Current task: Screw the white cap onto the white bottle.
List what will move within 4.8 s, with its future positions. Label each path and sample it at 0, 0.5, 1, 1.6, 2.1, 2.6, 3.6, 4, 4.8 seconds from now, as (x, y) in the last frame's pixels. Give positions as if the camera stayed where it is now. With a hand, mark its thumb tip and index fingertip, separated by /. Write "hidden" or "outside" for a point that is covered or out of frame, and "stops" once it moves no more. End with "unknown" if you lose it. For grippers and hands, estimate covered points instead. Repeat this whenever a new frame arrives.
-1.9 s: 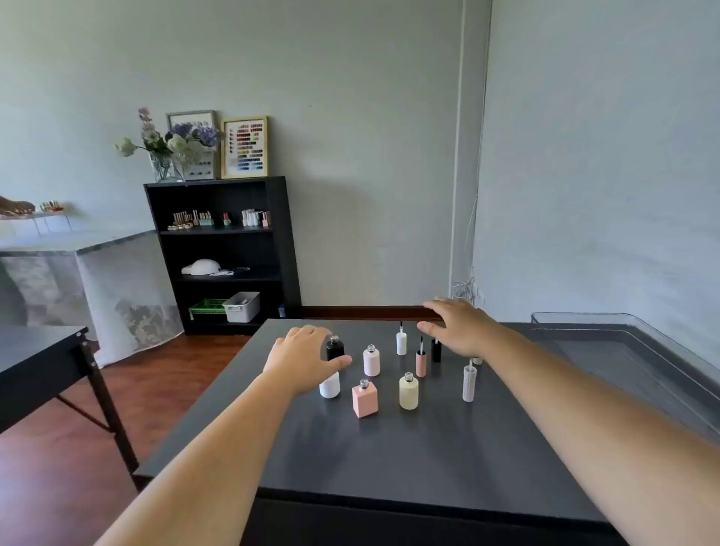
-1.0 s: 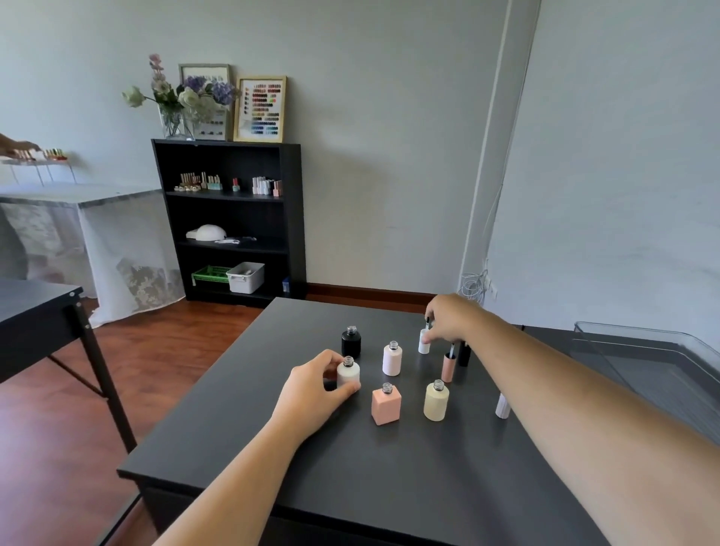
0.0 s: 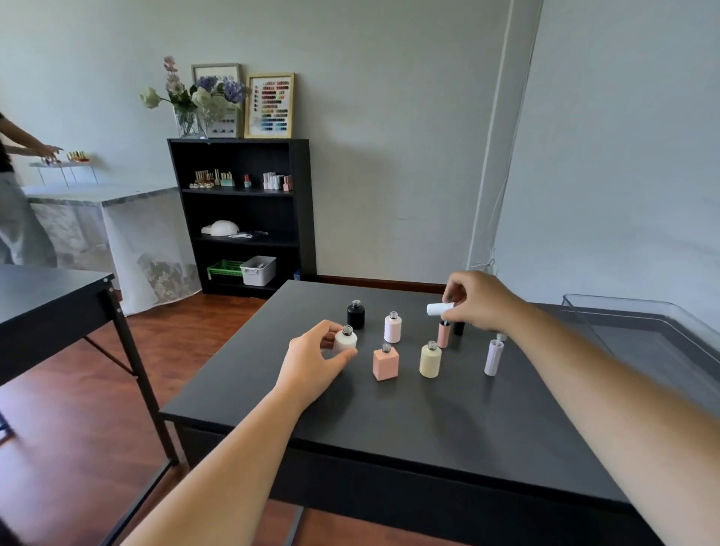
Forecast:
white nail polish bottle: (345, 341) (421, 383) (441, 383) (440, 387) stops
white brush cap: (440, 308) (474, 358) (503, 376) (504, 377) (476, 389) (473, 390) stops
left hand: (354, 351)/(347, 333) (431, 396)/(429, 372) (450, 397)/(447, 374) (449, 401)/(448, 379) (449, 405)/(452, 376) stops
right hand: (445, 317)/(445, 304) (470, 353)/(459, 355) (501, 371)/(492, 376) (505, 373)/(498, 375) (479, 381)/(478, 396) (481, 372)/(477, 395) (481, 373)/(477, 390) (477, 382)/(471, 384) (473, 391)/(468, 389)

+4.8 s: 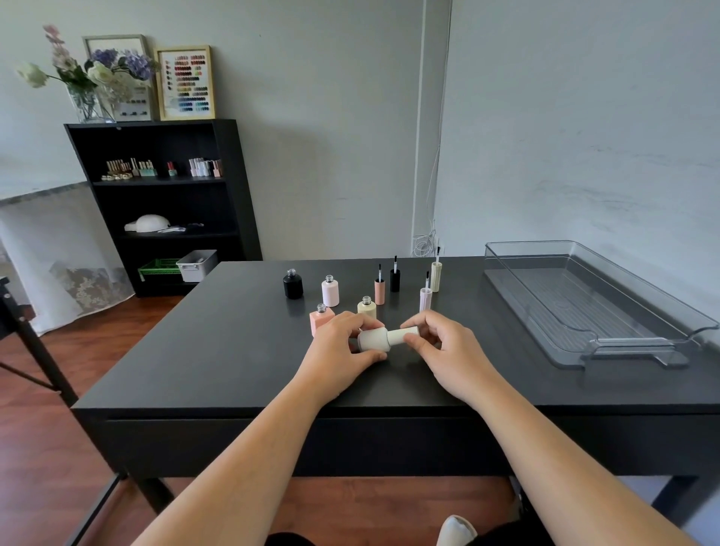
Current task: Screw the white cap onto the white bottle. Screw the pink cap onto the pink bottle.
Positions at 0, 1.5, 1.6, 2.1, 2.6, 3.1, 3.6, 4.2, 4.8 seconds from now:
white nail polish bottle: (374, 340) (462, 305) stops
white brush cap: (403, 335) (469, 281) stops
square pink nail polish bottle: (319, 321) (323, 322) (323, 321) (326, 321) (325, 320) (326, 320) (324, 316) (346, 331) (340, 326)
pink brush cap: (379, 293) (379, 293) (379, 293) (379, 293) (376, 290) (375, 292) (374, 274) (410, 343) (400, 316)
left hand: (385, 355)/(385, 327) (329, 329)/(314, 315) (329, 327)/(316, 319) (332, 329)/(321, 320) (336, 329)/(322, 320) (336, 328)/(322, 320) (334, 325)/(322, 316) (356, 343)/(344, 332) (352, 331)/(352, 317)
right hand: (405, 334)/(400, 332) (462, 275)/(465, 280) (461, 277)/(465, 282) (422, 249)/(428, 249) (376, 285)/(388, 268) (373, 298)/(376, 287) (377, 283)/(375, 271) (407, 352)/(404, 340) (393, 315)/(375, 313)

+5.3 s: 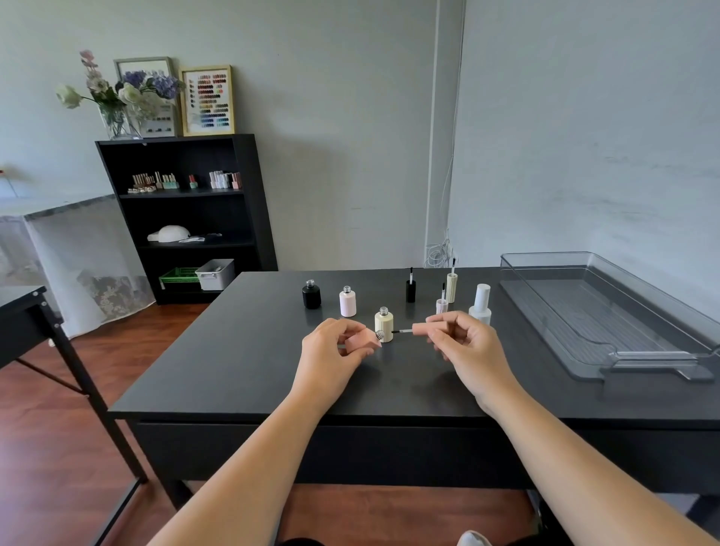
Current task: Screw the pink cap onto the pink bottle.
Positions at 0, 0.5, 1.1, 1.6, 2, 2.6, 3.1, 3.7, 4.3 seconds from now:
square pink nail polish bottle: (362, 341) (365, 346) (368, 349) (367, 348) (367, 349) (368, 349) (368, 347) (371, 346) (427, 325)
pink brush cap: (428, 329) (422, 335) (401, 343) (399, 343) (400, 345) (401, 346) (400, 344) (403, 342) (446, 308)
left hand: (372, 349)/(373, 334) (375, 353)/(372, 339) (381, 360)/(380, 343) (377, 358)/(376, 341) (376, 359)/(376, 343) (378, 360)/(376, 343) (378, 360)/(377, 341) (384, 357)/(381, 340) (399, 334)/(385, 300)
right hand: (428, 332)/(426, 326) (427, 339)/(418, 331) (405, 336)/(402, 344) (410, 346)/(409, 342) (410, 341)/(407, 349) (404, 347)/(400, 340) (408, 341)/(408, 356) (407, 338)/(402, 339) (446, 300)/(446, 306)

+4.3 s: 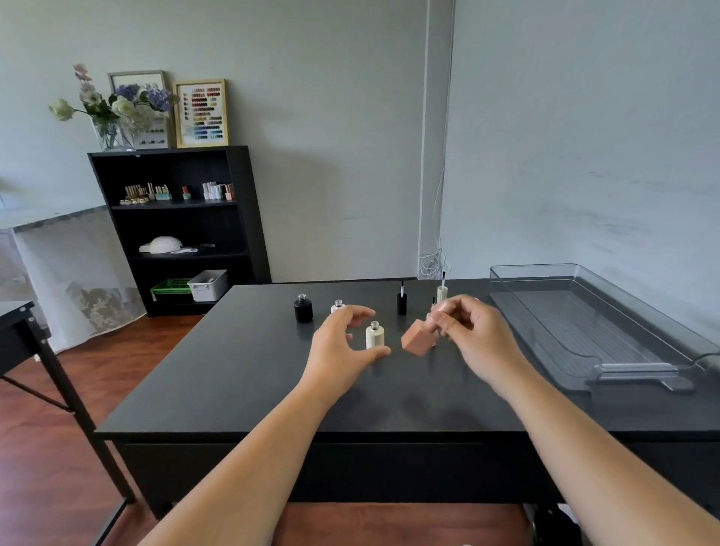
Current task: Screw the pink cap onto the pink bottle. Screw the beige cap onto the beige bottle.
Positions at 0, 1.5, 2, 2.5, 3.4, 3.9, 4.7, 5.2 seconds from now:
square pink nail polish bottle: (417, 339) (465, 353) stops
pink brush cap: (435, 322) (467, 326) stops
beige nail polish bottle: (375, 337) (392, 313) (392, 312) (368, 329) (341, 347) (341, 348) (348, 352) (349, 354)
beige brush cap: (442, 294) (442, 294) (447, 275) (416, 303) (397, 344) (400, 342) (384, 350) (380, 352)
left hand: (389, 348)/(376, 314) (399, 322)/(389, 312) (399, 321)/(391, 310) (374, 340)/(370, 325) (346, 359)/(349, 338) (346, 359)/(349, 338) (354, 364)/(359, 343) (354, 365)/(360, 344)
right hand: (435, 314)/(436, 320) (439, 291)/(444, 284) (442, 277)/(450, 271) (401, 299)/(410, 295) (389, 345)/(391, 345) (394, 342)/(396, 342) (389, 349)/(383, 343) (389, 342)/(390, 359)

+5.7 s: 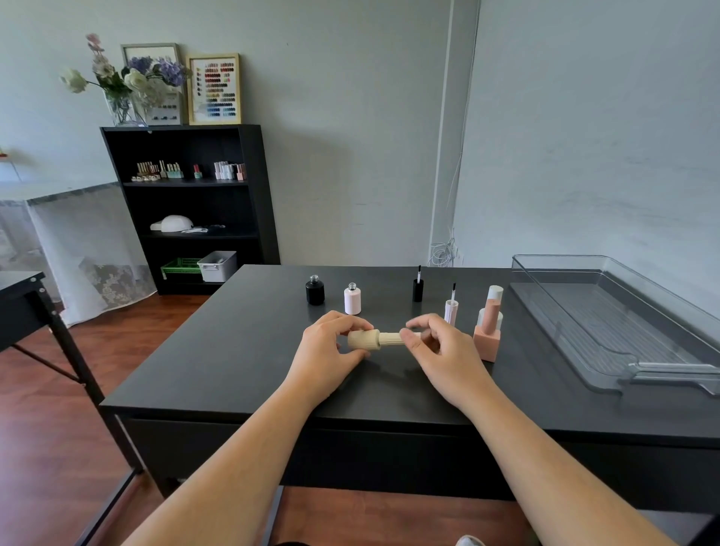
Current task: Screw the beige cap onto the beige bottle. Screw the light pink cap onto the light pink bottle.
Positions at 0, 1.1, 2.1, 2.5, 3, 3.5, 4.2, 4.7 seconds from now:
beige nail polish bottle: (362, 340) (366, 343) (476, 266) (474, 285) (476, 295) stops
beige brush cap: (396, 339) (398, 338) (489, 243) (480, 263) (480, 270) stops
light pink nail polish bottle: (352, 299) (352, 299) (352, 299) (356, 298) (375, 302) (373, 303) (371, 302) (361, 326)
light pink brush cap: (451, 312) (451, 312) (451, 312) (451, 312) (451, 312) (450, 312) (445, 287) (423, 328)
left hand: (368, 353)/(377, 330) (371, 358)/(380, 333) (371, 306)/(345, 275) (363, 303)/(355, 287) (385, 310)/(376, 296) (383, 310)/(375, 297) (383, 307)/(372, 294) (373, 335)/(371, 314)
right hand: (402, 331)/(403, 335) (407, 332)/(406, 339) (486, 233)/(491, 239) (472, 257)/(481, 262) (468, 249)/(473, 247) (449, 307)/(450, 297) (445, 288)/(453, 281) (405, 315)/(404, 320)

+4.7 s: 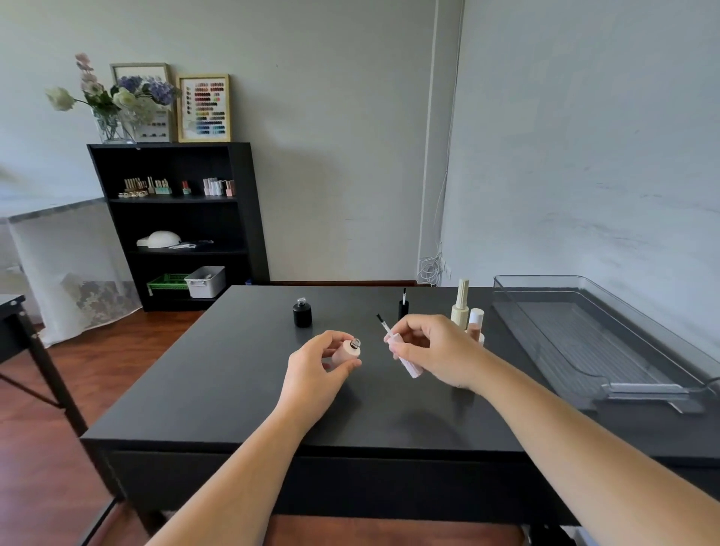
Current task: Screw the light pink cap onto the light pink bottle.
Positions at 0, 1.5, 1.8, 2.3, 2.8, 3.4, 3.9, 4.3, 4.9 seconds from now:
light pink nail polish bottle: (347, 352) (347, 374) (344, 372) (344, 373) (343, 374) (347, 378) (348, 371) (404, 315) (428, 320)
light pink brush cap: (405, 356) (386, 368) (382, 365) (378, 368) (378, 370) (382, 371) (381, 363) (417, 291) (433, 297)
left hand: (358, 360)/(356, 340) (363, 385)/(363, 364) (360, 383)/(360, 361) (360, 385)/(360, 363) (360, 386)/(360, 363) (365, 394)/(365, 370) (366, 386)/(361, 360) (325, 319)/(310, 298) (314, 314)/(299, 301)
right hand: (388, 342)/(387, 347) (389, 367)/(379, 363) (393, 359)/(389, 365) (393, 349)/(396, 376) (391, 362)/(386, 367) (391, 365)/(387, 371) (388, 355)/(384, 360) (420, 281)/(420, 285) (428, 291)/(435, 293)

